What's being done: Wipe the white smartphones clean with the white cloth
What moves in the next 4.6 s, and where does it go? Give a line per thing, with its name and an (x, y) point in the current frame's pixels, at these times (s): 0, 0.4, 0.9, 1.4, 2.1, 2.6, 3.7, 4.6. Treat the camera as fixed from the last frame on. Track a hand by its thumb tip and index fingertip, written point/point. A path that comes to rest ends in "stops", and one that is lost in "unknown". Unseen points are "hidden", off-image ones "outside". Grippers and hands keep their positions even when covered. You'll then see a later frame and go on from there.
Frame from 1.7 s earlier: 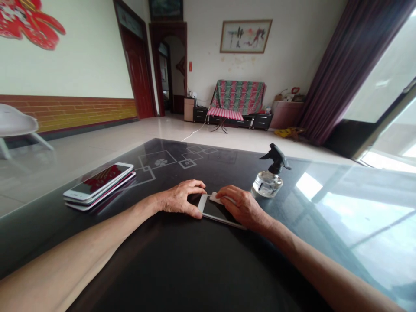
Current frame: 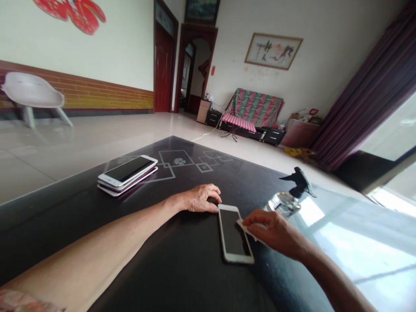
small white cloth: (244, 225) (239, 214) (236, 209) (238, 210) (237, 219) (237, 208) (237, 207) (242, 209)
left hand: (217, 211)/(221, 206) (217, 218)/(223, 207) (219, 220)/(222, 206) (219, 220)/(223, 208) (220, 219)/(224, 206) (222, 218)/(225, 206) stops
right hand: (248, 224)/(243, 227) (242, 216)/(237, 217) (240, 211)/(235, 212) (241, 212)/(236, 214) (242, 219)/(237, 224) (242, 209)/(236, 210) (245, 209)/(237, 209) (249, 212)/(243, 202)

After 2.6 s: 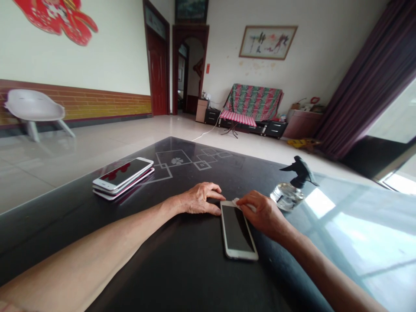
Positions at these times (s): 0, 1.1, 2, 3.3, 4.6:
white smartphone: (238, 229) (238, 228) (240, 228) (244, 234) (245, 234)
small white cloth: (237, 203) (237, 202) (242, 204) (243, 210) (237, 210)
left hand: (222, 215)/(224, 202) (222, 213)/(226, 200) (223, 213)/(225, 202) (229, 224)/(232, 205) (230, 224)/(233, 206)
right hand: (242, 203)/(236, 206) (245, 203)/(236, 204) (250, 206)/(242, 197) (253, 214)/(241, 210) (244, 214)/(234, 214)

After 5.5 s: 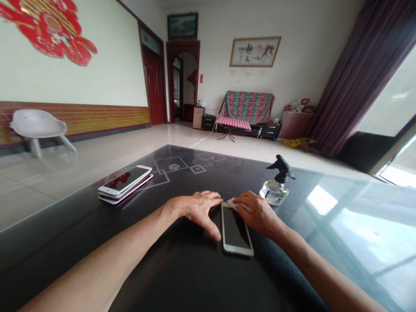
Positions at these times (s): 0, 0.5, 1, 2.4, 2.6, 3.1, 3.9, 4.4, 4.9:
white smartphone: (236, 228) (236, 227) (231, 219) (231, 209) stops
small white cloth: (233, 204) (235, 204) (248, 207) (237, 196) (242, 202) (236, 202) (245, 202) (217, 202) (240, 199)
left hand: (219, 242)/(225, 202) (227, 258)/(228, 201) (211, 231)/(220, 213) (219, 222)/(215, 205) (218, 222)/(214, 208) (218, 221)/(214, 204) stops
right hand: (239, 205)/(231, 203) (241, 204)/(234, 203) (251, 207)/(245, 206) (242, 197)/(237, 199) (246, 203)/(241, 206) (241, 203)/(236, 205) (250, 202)/(246, 206) (223, 205)/(217, 208) (245, 199)/(240, 201)

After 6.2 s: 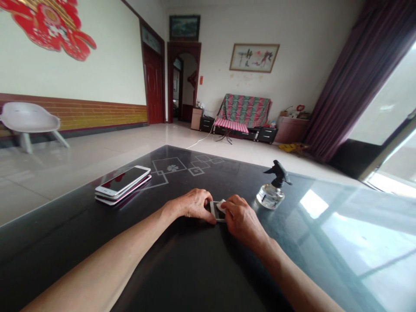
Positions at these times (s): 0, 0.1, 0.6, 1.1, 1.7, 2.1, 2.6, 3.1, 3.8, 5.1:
small white cloth: (222, 205) (216, 206) (232, 202) (238, 212) (225, 213) (241, 204) (235, 205) (240, 204) (234, 204) (222, 206)
right hand: (228, 210)/(219, 208) (224, 211)/(215, 210) (240, 204)/(231, 203) (249, 217)/(239, 217) (235, 217)/(226, 218) (249, 209)/(241, 206) (242, 209)/(233, 208) (247, 208)/(237, 205) (243, 210)/(235, 204) (236, 213)/(223, 206)

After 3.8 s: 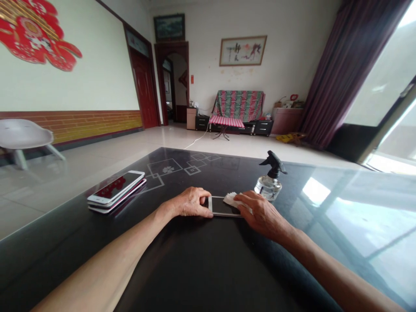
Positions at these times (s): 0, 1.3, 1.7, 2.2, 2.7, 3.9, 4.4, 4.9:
white smartphone: (228, 206) (228, 209) (229, 209) (229, 208) (231, 208) (232, 209) (226, 214) (224, 216)
small white cloth: (231, 199) (219, 202) (229, 198) (222, 205) (244, 198) (242, 198) (236, 208) (228, 211)
left hand: (212, 217)/(209, 206) (213, 219)/(213, 205) (214, 220)/(213, 203) (214, 220)/(213, 205) (213, 219)/(213, 204) (209, 214)/(216, 203) (207, 203)/(214, 200) (210, 220)/(214, 190)
right hand: (241, 205)/(232, 199) (233, 208)/(220, 202) (240, 205)/(230, 205) (234, 215)/(224, 213) (254, 205)/(246, 206) (253, 203)/(243, 201) (246, 212)/(237, 214) (243, 219)/(232, 220)

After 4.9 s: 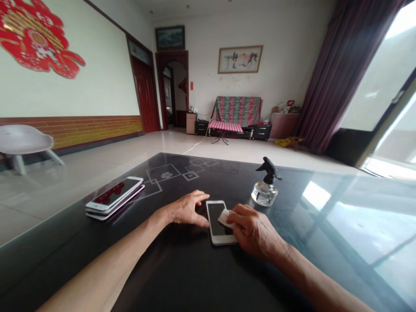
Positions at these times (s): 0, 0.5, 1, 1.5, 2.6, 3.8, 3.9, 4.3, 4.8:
small white cloth: (225, 218) (224, 219) (223, 209) (220, 196) (225, 207) (230, 204) stops
left hand: (207, 227)/(211, 196) (215, 252)/(217, 206) (215, 251)/(219, 207) (215, 250)/(218, 207) (215, 250)/(221, 205) (195, 232)/(213, 201) (203, 237)/(214, 200) (216, 245)/(215, 205) (197, 236)/(211, 206)
right hand: (239, 225)/(229, 226) (239, 228)/(228, 228) (237, 218)/(223, 214) (230, 201)/(220, 201) (240, 218)/(224, 212) (242, 213)/(229, 207) stops

